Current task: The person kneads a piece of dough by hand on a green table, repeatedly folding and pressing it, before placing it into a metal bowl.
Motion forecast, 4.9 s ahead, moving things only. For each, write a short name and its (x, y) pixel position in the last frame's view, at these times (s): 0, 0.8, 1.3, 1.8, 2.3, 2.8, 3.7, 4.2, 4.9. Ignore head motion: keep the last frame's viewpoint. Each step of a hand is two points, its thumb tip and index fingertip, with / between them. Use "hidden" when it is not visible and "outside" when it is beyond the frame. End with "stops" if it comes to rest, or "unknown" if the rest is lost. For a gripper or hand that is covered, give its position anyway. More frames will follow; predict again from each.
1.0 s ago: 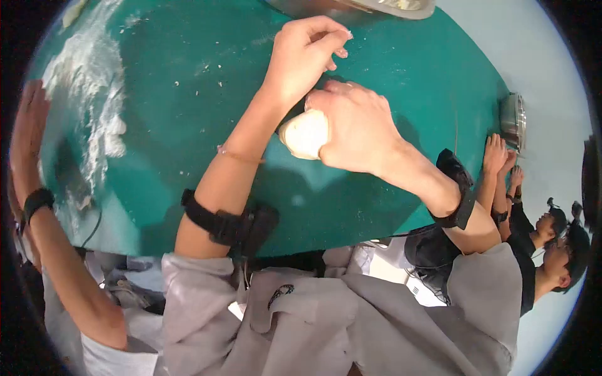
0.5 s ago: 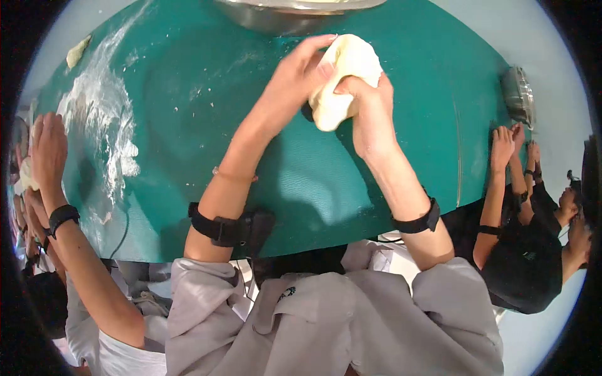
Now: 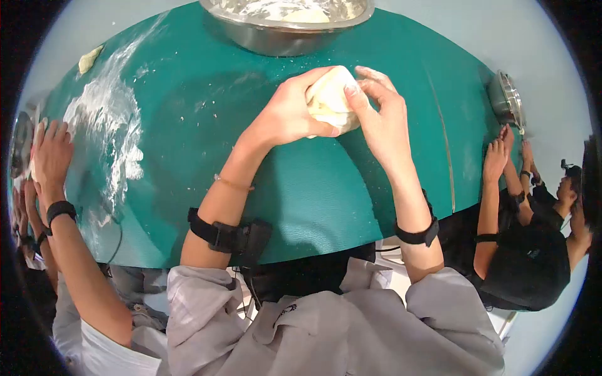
large piece of dough: (332, 99) (330, 110) (311, 129) (318, 104) (307, 110) (304, 90) (312, 125) (300, 127) (307, 116)
left hand: (335, 131)/(336, 64) (309, 100)/(311, 55) (284, 67)/(295, 69) (334, 134)/(311, 50) (330, 108)/(314, 87) (294, 81)/(297, 66) (298, 78)/(310, 66) (287, 72)/(299, 79) (286, 83)/(299, 94)
right hand: (338, 94)/(352, 81) (320, 120)/(317, 85) (294, 123)/(306, 110) (361, 76)/(316, 69) (373, 64)/(333, 36) (293, 119)/(305, 62) (316, 129)/(310, 70) (291, 116)/(291, 94) (305, 19)/(297, 7)

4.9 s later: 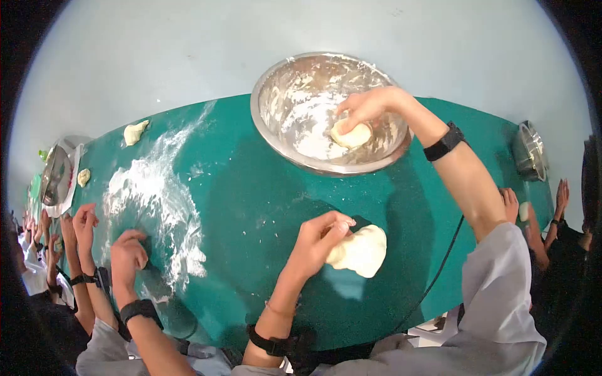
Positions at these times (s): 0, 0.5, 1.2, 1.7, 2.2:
large piece of dough: (359, 250) (363, 242) (359, 244) (363, 247) (370, 260)
metal mixing bowl: (331, 113) (333, 120) (332, 119) (344, 120) (353, 143)
small ball of dough: (351, 133) (331, 90) (341, 110) (341, 110) (347, 128)
left hand: (343, 223)/(353, 226) (345, 224)/(350, 223) (344, 225)/(349, 224) (350, 238)/(352, 227) (356, 277)/(362, 246)
right hand: (353, 137)/(342, 116) (345, 113)/(335, 92) (333, 167)/(307, 160) (373, 158)/(377, 154) (417, 154)/(420, 126)

